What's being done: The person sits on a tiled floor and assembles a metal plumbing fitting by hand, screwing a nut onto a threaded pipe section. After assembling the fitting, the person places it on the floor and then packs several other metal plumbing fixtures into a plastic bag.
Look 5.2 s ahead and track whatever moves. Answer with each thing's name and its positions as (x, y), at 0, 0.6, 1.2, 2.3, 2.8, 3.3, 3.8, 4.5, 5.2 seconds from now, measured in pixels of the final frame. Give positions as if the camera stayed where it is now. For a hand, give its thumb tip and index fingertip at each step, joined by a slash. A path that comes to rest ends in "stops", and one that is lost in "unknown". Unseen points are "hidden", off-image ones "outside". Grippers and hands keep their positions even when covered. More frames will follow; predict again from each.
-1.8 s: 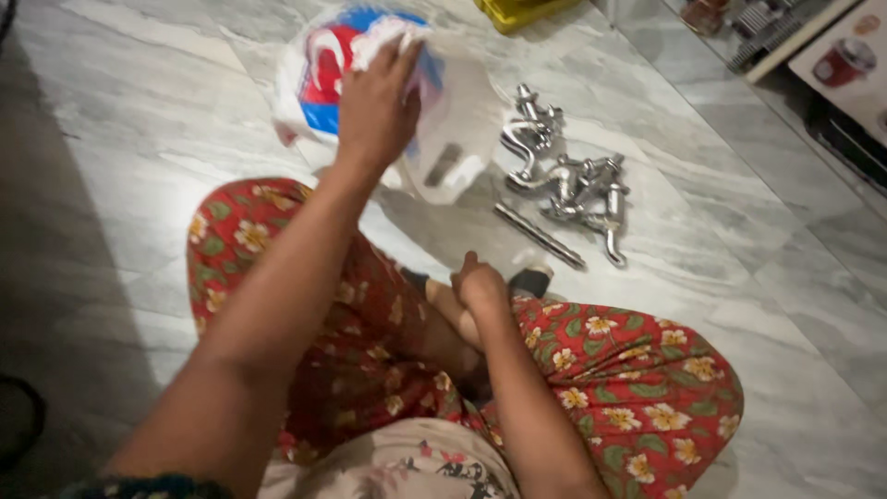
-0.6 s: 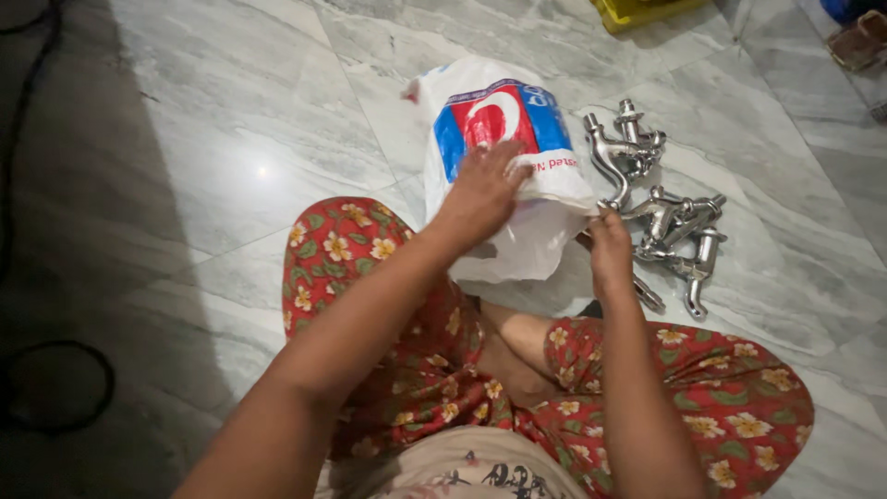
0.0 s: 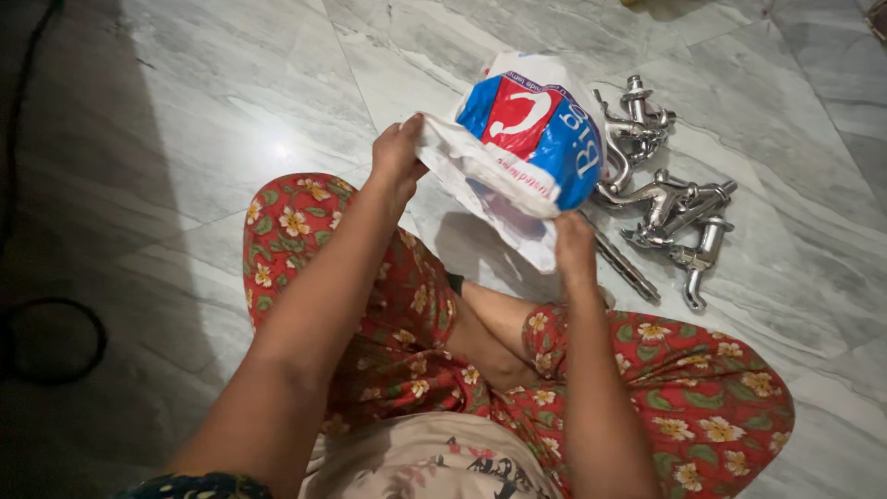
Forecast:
white printed plastic bag: (520, 150) (557, 159) (525, 162) (545, 236) (529, 209) (510, 166) (503, 118) (510, 114) (508, 140)
straight metal pipe fitting: (621, 261) hidden hidden hidden hidden hidden hidden (552, 220) hidden
left hand: (418, 116)/(426, 124) (477, 179)/(465, 194) (457, 156)/(475, 173) (479, 198)/(476, 168) (442, 178)/(463, 169) (421, 182)/(429, 95) (453, 176)/(450, 107) (463, 201)/(483, 144) (480, 232)/(458, 163)
right hand: (562, 217)/(553, 220) (641, 200)/(631, 181) (642, 208)/(625, 190) (676, 226)/(661, 220) (550, 248)/(575, 190) (549, 202)/(551, 166) (595, 247)/(596, 249) (555, 170)/(530, 184) (522, 104)/(511, 104)

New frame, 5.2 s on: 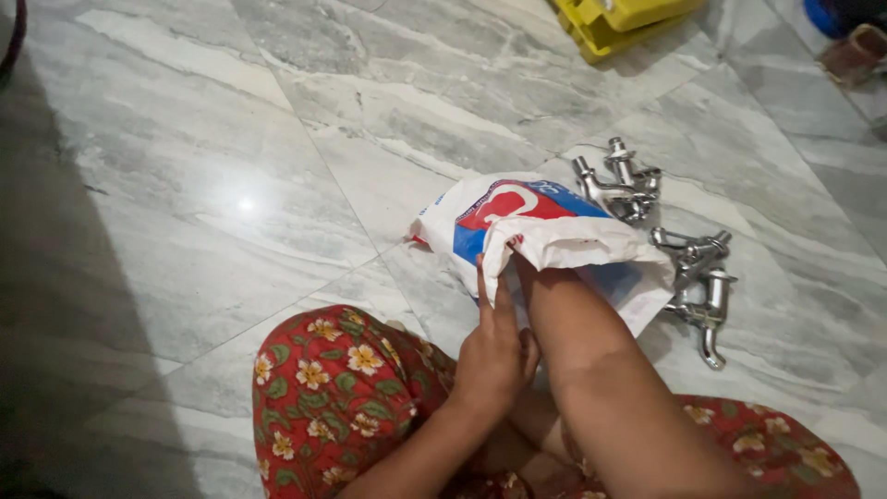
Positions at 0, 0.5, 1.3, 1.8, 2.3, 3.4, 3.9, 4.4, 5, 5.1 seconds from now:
white printed plastic bag: (541, 238) (539, 225) (599, 218) (614, 248) (629, 272) (602, 271) (566, 273) (564, 252) (558, 247) (554, 247)
chrome tap with lever handle: (712, 313) (712, 313) (712, 313) (712, 313) (692, 304) (722, 349) (582, 272) (525, 209) (503, 220) (498, 222)
left hand: (524, 339)/(492, 270) (521, 315)/(484, 252) (516, 294)/(518, 209) (531, 285)/(530, 209) (541, 280)/(557, 236) (516, 297)/(538, 208) (524, 322)/(535, 227) (510, 277)/(501, 177) (492, 276)/(473, 172) (496, 274)/(479, 168)
right hand: (525, 171)/(512, 172) (501, 171)/(491, 172) (659, 244)/(699, 186) (710, 232)/(734, 210) (677, 290)/(684, 300) (696, 297)/(660, 301) (558, 218)/(539, 233) (490, 209)/(485, 213) (479, 209)/(506, 222) (474, 212)/(506, 208)

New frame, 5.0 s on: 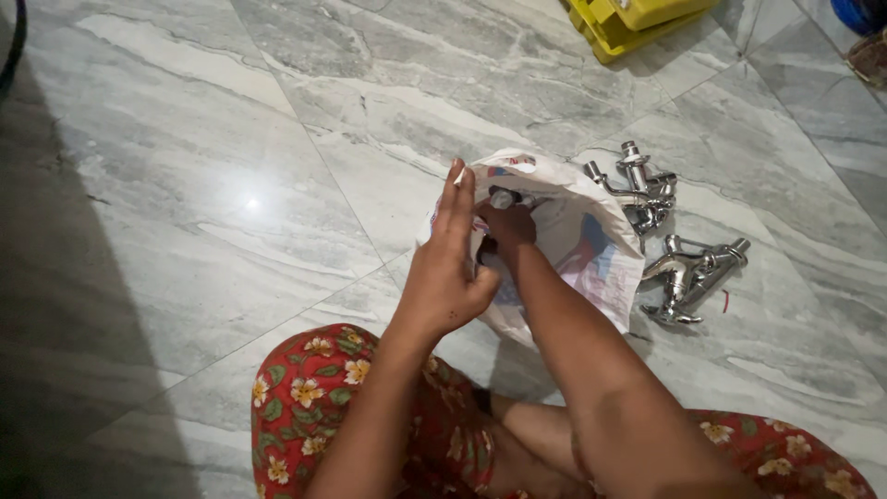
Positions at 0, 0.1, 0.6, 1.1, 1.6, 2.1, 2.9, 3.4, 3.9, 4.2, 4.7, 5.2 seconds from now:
white printed plastic bag: (547, 243) (543, 243) (536, 241) (532, 246) (536, 247) (532, 244) (514, 250) (530, 236) stops
chrome tap with lever handle: (498, 215) (492, 217) (487, 250) (488, 257) (488, 257) (484, 246) stops
chrome tap with long curved spout: (674, 270) (674, 270) (674, 270) (674, 270) (674, 270) (674, 270) (674, 270) (659, 260) (651, 263) (666, 274) (646, 339) (618, 334)
left hand: (482, 271)/(463, 167) (486, 269)/(467, 164) (475, 276)/(455, 169) (481, 281)/(460, 178) (476, 277)/(456, 177) (472, 281)/(454, 181) (465, 265)/(452, 193) (455, 267)/(433, 239) (540, 365)/(538, 358) (593, 377)/(581, 355) (626, 305)/(618, 326) (571, 285)/(625, 306)
right hand: (476, 204)/(503, 217) (471, 207)/(503, 203) (474, 219)/(486, 233) (456, 217)/(467, 222) (476, 226)/(485, 235) (515, 211)/(514, 205) (718, 278)/(737, 272) (646, 269)/(666, 271) (643, 269)/(659, 270) (655, 288)/(671, 285) (624, 368)/(640, 338) (610, 362)/(575, 356)

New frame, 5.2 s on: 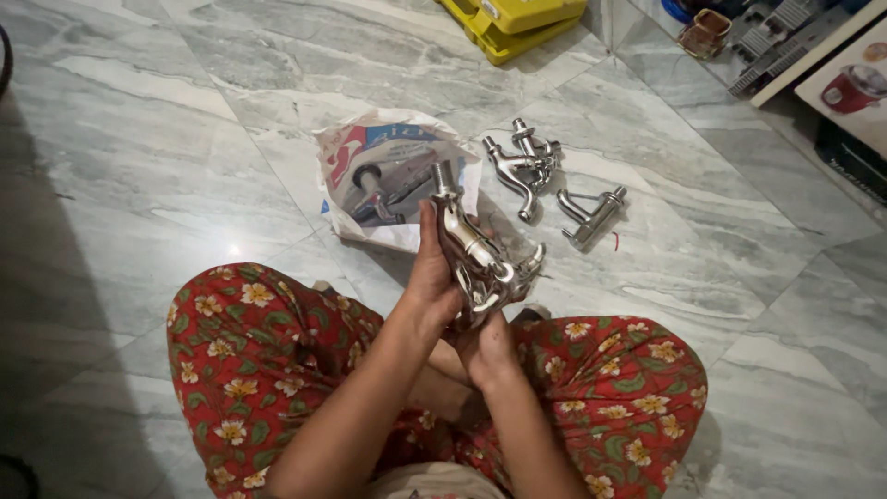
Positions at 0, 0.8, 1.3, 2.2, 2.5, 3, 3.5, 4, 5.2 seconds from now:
chrome tap with long curved spout: (474, 249) (402, 252) (388, 231) (392, 206) (420, 189) (432, 180) (432, 189) (415, 191) (415, 191)
left hand: (421, 204)/(472, 223) (305, 232)/(335, 240) (288, 218)/(339, 175) (343, 152)/(339, 140) (364, 199)/(363, 163) (362, 196)/(352, 146) (371, 198)/(364, 149) (365, 192)/(350, 139) (350, 222)/(343, 167)
right hand: (488, 288)/(461, 287) (497, 242)/(472, 246) (493, 218)/(468, 210) (445, 227)/(443, 241) (462, 201)/(461, 214) (440, 176)/(437, 175) (435, 195)/(434, 188) (459, 193)/(472, 191) (596, 234)/(604, 251)

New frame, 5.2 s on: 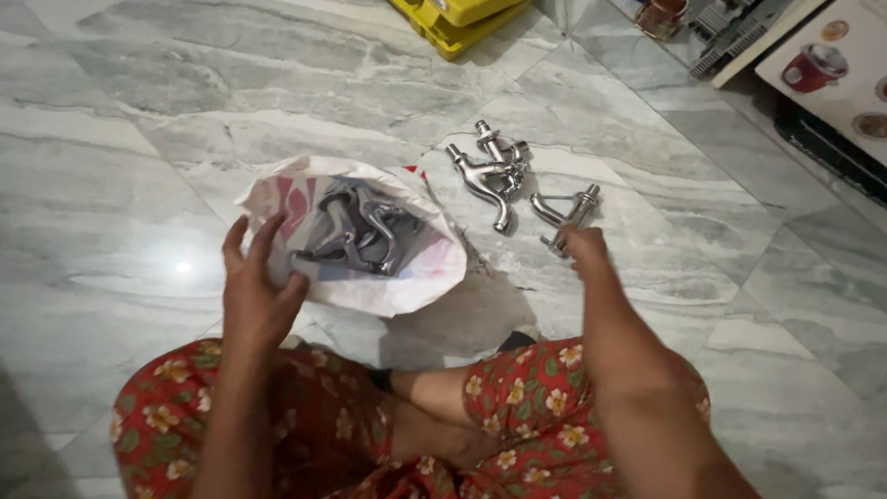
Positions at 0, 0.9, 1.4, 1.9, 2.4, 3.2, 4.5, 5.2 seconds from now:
white printed plastic bag: (353, 236) (368, 238) (361, 244) (361, 233) (376, 238) (337, 235) (457, 168) (457, 168)
chrome tap with straight body: (574, 218) (509, 235) (365, 247) (372, 224) (337, 228) (362, 232) stops
thin metal rod: hidden (554, 207) (554, 207) (554, 207) (554, 207) (547, 212) (654, 93) (692, 98)
left hand: (297, 280)/(278, 217) (316, 283)/(271, 214) (311, 297)/(256, 218) (316, 283)/(261, 202) (311, 284)/(254, 206) (280, 266)/(246, 201) (554, 315)/(546, 285) (548, 309)/(544, 281)
right hand: (565, 229)/(574, 245) (537, 266)/(522, 258) (378, 234)/(381, 238) (354, 243)/(381, 221) (340, 264)/(346, 233) (557, 220)/(555, 211) (668, 87)/(666, 83) (682, 103)/(698, 93)

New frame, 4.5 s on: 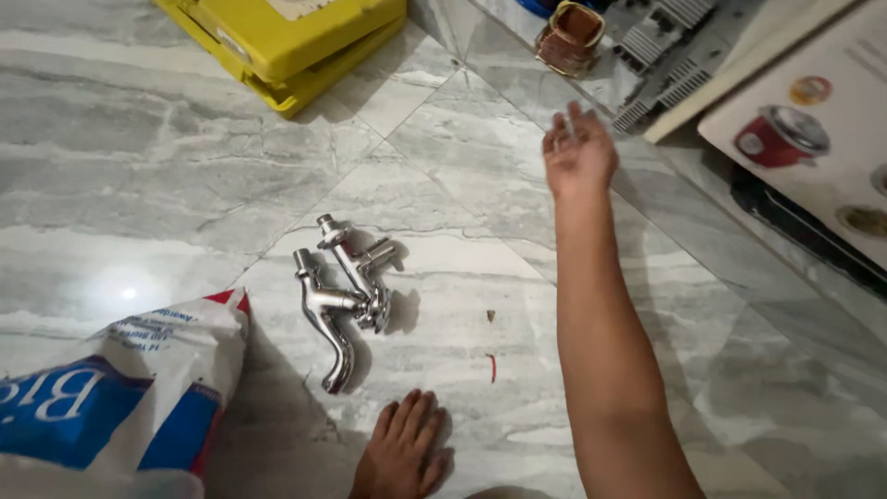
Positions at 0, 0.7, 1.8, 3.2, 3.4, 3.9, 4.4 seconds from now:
thin metal rod: (571, 128) (623, 133) hidden hidden hidden hidden hidden
small red wire piece: (492, 369) (492, 369) (492, 369) (640, 119) hidden hidden hidden
right hand: (588, 119)/(588, 111) (610, 141)/(632, 120) (515, 250)/(516, 241) (648, 124)/(651, 119) (635, 126)/(637, 119) (602, 172)/(633, 151) (371, 311)/(381, 274)

